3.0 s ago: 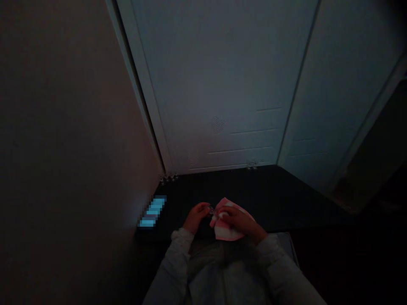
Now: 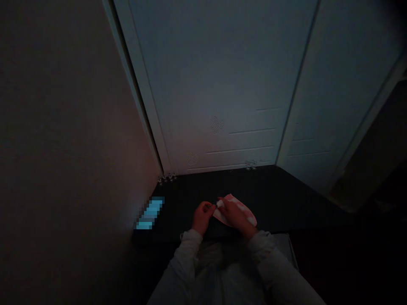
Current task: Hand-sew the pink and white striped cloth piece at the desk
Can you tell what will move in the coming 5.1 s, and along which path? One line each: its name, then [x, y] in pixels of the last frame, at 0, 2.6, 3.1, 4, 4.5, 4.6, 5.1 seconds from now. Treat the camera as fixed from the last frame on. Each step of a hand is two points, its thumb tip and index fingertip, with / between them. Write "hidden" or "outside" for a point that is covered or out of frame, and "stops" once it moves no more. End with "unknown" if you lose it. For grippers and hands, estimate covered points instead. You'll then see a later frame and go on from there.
pink and white striped cloth: [235, 209] [234, 216] [232, 216] [229, 215] stops
left hand: [215, 207]/[213, 206] [210, 210]/[207, 201] [210, 210]/[207, 204] [209, 209]/[206, 201] [208, 208]/[207, 203] [207, 208]/[208, 204] [208, 207]/[209, 207]
right hand: [221, 207]/[218, 202] [222, 211]/[223, 218] unknown

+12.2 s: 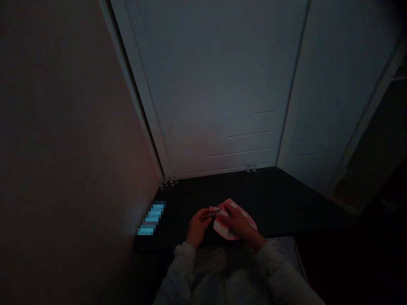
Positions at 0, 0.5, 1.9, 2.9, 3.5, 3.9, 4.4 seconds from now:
right hand: [221, 216]/[218, 207] [220, 216]/[218, 212] [222, 215]/[219, 206] [226, 209]/[221, 206] [227, 208]/[222, 211] [222, 213]/[223, 212] [222, 213]/[223, 213]

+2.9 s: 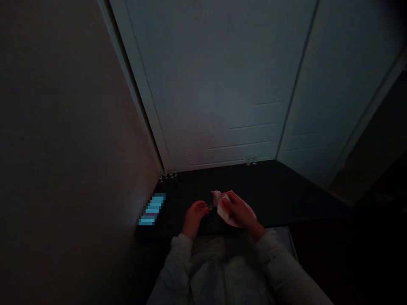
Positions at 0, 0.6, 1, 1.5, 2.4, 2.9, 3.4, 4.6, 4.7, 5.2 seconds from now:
right hand: [225, 200]/[221, 197] [226, 199]/[221, 202] [222, 204]/[222, 203] [221, 205]/[222, 205] [219, 210]/[217, 213] stops

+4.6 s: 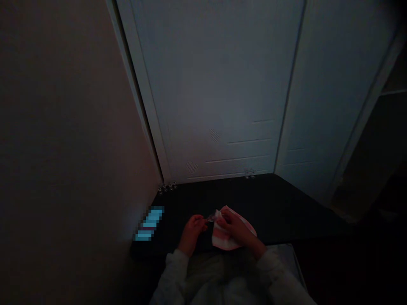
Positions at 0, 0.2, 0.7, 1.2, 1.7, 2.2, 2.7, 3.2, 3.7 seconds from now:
left hand: [203, 220]/[203, 218] [204, 221]/[204, 219] [206, 222]/[206, 218] [208, 224]/[207, 221] [214, 230]/[214, 224] [209, 226]/[209, 221] [210, 228]/[210, 223] stops

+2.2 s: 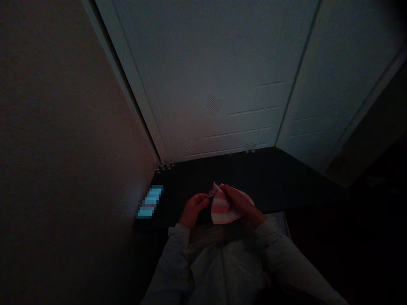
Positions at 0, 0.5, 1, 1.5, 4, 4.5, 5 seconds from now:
pink and white striped cloth: [228, 206] [229, 205] [228, 205] [228, 206] [218, 188] [221, 189] [222, 189]
tiny clear stemmed glass: [212, 193] [212, 194] [212, 197] [212, 199] [205, 177] stops
left hand: [208, 201]/[208, 196] [210, 203]/[210, 198] [210, 203]/[209, 196] [210, 203]/[209, 197] [207, 181]/[203, 176] [204, 181]/[203, 180] [204, 182]/[204, 182]
right hand: [226, 186]/[218, 186] [219, 196]/[215, 186] [220, 202]/[217, 194] [220, 201]/[218, 187] [210, 177]/[210, 178] [211, 177]/[209, 180] [208, 182]/[207, 180]

